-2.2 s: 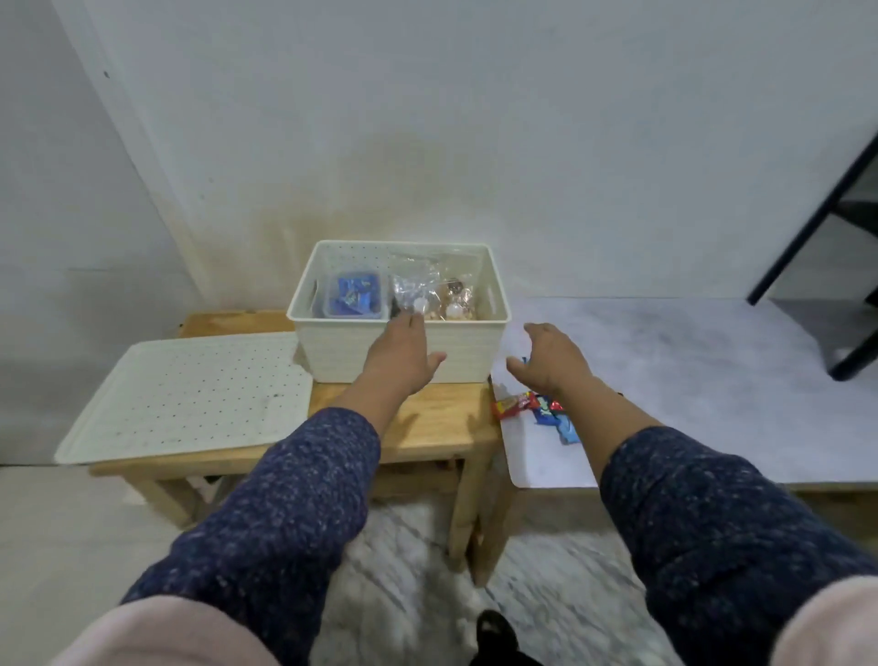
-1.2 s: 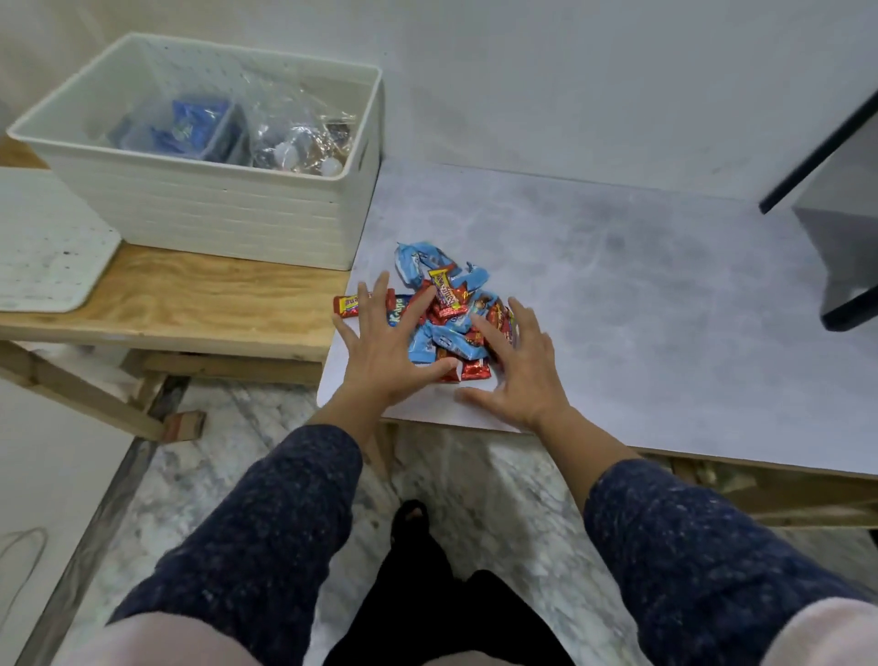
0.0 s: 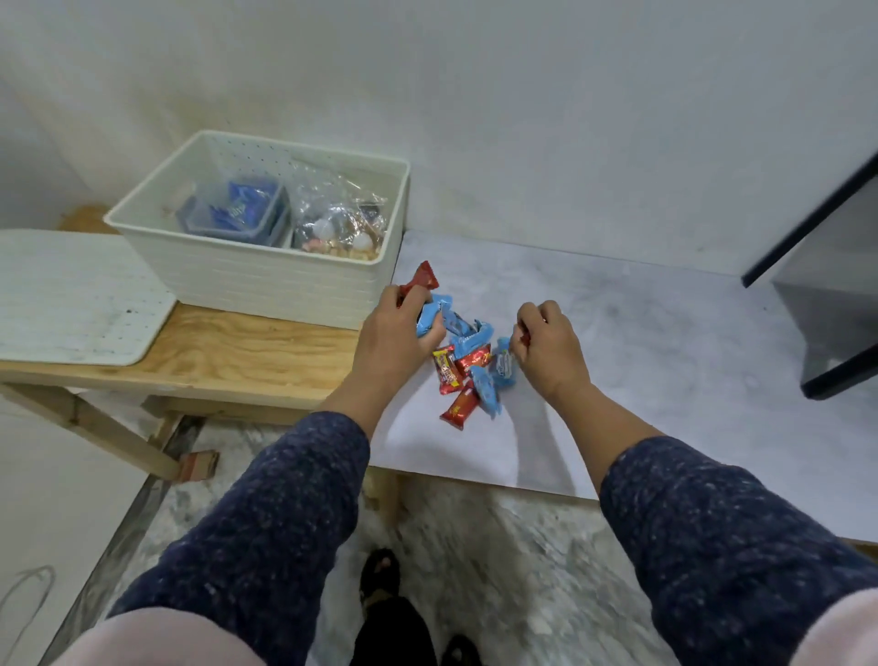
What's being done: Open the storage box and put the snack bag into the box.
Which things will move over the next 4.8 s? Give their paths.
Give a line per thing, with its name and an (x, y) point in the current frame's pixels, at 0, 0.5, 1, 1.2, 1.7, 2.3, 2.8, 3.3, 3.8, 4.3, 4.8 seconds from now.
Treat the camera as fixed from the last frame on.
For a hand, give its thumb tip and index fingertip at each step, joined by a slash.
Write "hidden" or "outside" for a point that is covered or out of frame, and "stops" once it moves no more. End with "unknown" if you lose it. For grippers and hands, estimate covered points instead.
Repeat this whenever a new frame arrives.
handful of red and blue snack packets: (425, 295) (319, 191) hidden hidden hidden hidden hidden hidden hidden hidden hidden
small handful of red snack packets: (523, 334) (363, 212) (329, 255) (329, 255) (329, 255) (329, 255) (329, 255) (329, 255) (329, 255) (329, 255) hidden
bunch of red, yellow and blue snack packets: (450, 368) (450, 368) (450, 368) (450, 368) (450, 368) (450, 368) (435, 343) (438, 349) (464, 317) (478, 293) (353, 150)
bunch of mostly blue snack packets: (484, 365) (484, 365) (484, 365) (484, 365) (484, 365) (484, 365) (470, 347) (485, 358) (502, 360) (512, 318) (406, 166)
left hand: (438, 317)/(426, 307) (310, 187)/(300, 173) (312, 209)/(302, 184) (339, 210)/(331, 182) (453, 318)/(425, 280) (472, 392)/(437, 329) (451, 357)/(449, 319) (440, 353)/(437, 322) (463, 327)/(460, 309) (470, 298)/(463, 294) (347, 159)/(341, 159)
right hand: (521, 331)/(524, 329) (347, 207)/(351, 201) (334, 227)/(360, 182) (373, 232)/(403, 187) (491, 336)/(512, 279) (478, 401)/(480, 335) (463, 360)/(460, 319) (480, 361)/(491, 350) (497, 369)/(510, 353) (507, 329)/(520, 311) (396, 186)/(414, 161)

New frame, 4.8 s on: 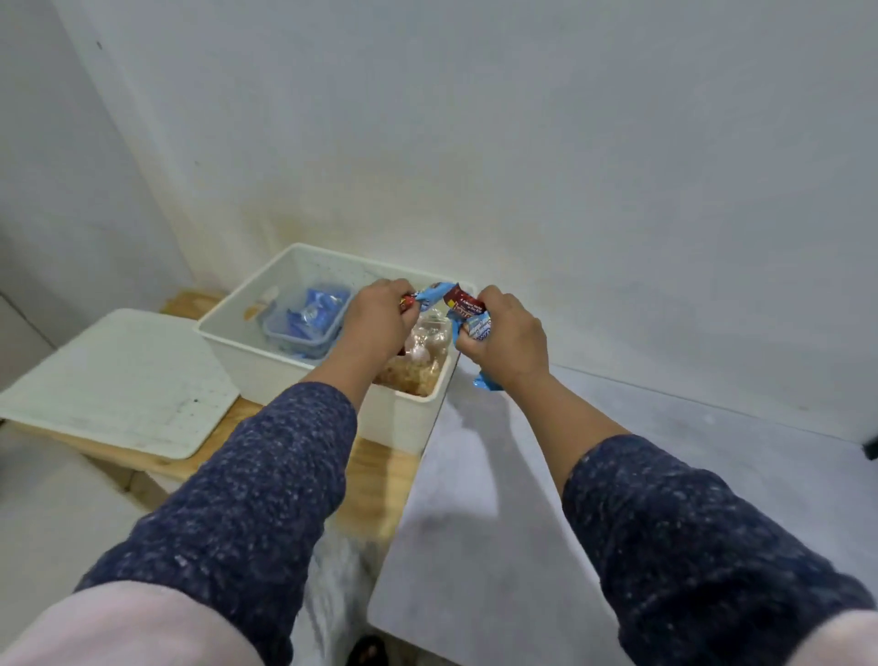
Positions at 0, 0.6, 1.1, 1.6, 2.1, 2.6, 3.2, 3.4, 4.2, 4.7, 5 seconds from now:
white perforated lid: (126, 382) (126, 382) (126, 382) (126, 382) (126, 382) (131, 381) (86, 389) (50, 351) (290, 281) (341, 306) (343, 318)
bunch of red, yellow and blue snack packets: (420, 298) (330, 361) (330, 361) hidden hidden hidden hidden hidden hidden hidden hidden
bunch of mostly blue snack packets: (471, 317) (375, 373) (375, 373) hidden hidden hidden hidden hidden hidden hidden hidden
left hand: (414, 300)/(409, 298) (355, 330)/(352, 312) (260, 329)/(245, 310) (81, 459)/(60, 446) (111, 454)/(97, 429) (112, 428)/(97, 438) (41, 441)/(10, 416) (28, 410)/outside (306, 325)/(232, 306) (375, 344)/(294, 325) (373, 351)/(299, 330)
right hand: (457, 332)/(479, 308) (375, 334)/(405, 310) (320, 339)/(345, 309) (161, 431)/(187, 386) (154, 455)/(181, 422) (146, 450)/(186, 422) (100, 435)/(149, 387) (76, 403)/(115, 344) (324, 342)/(377, 284) (393, 358)/(435, 316) (405, 356)/(437, 329)

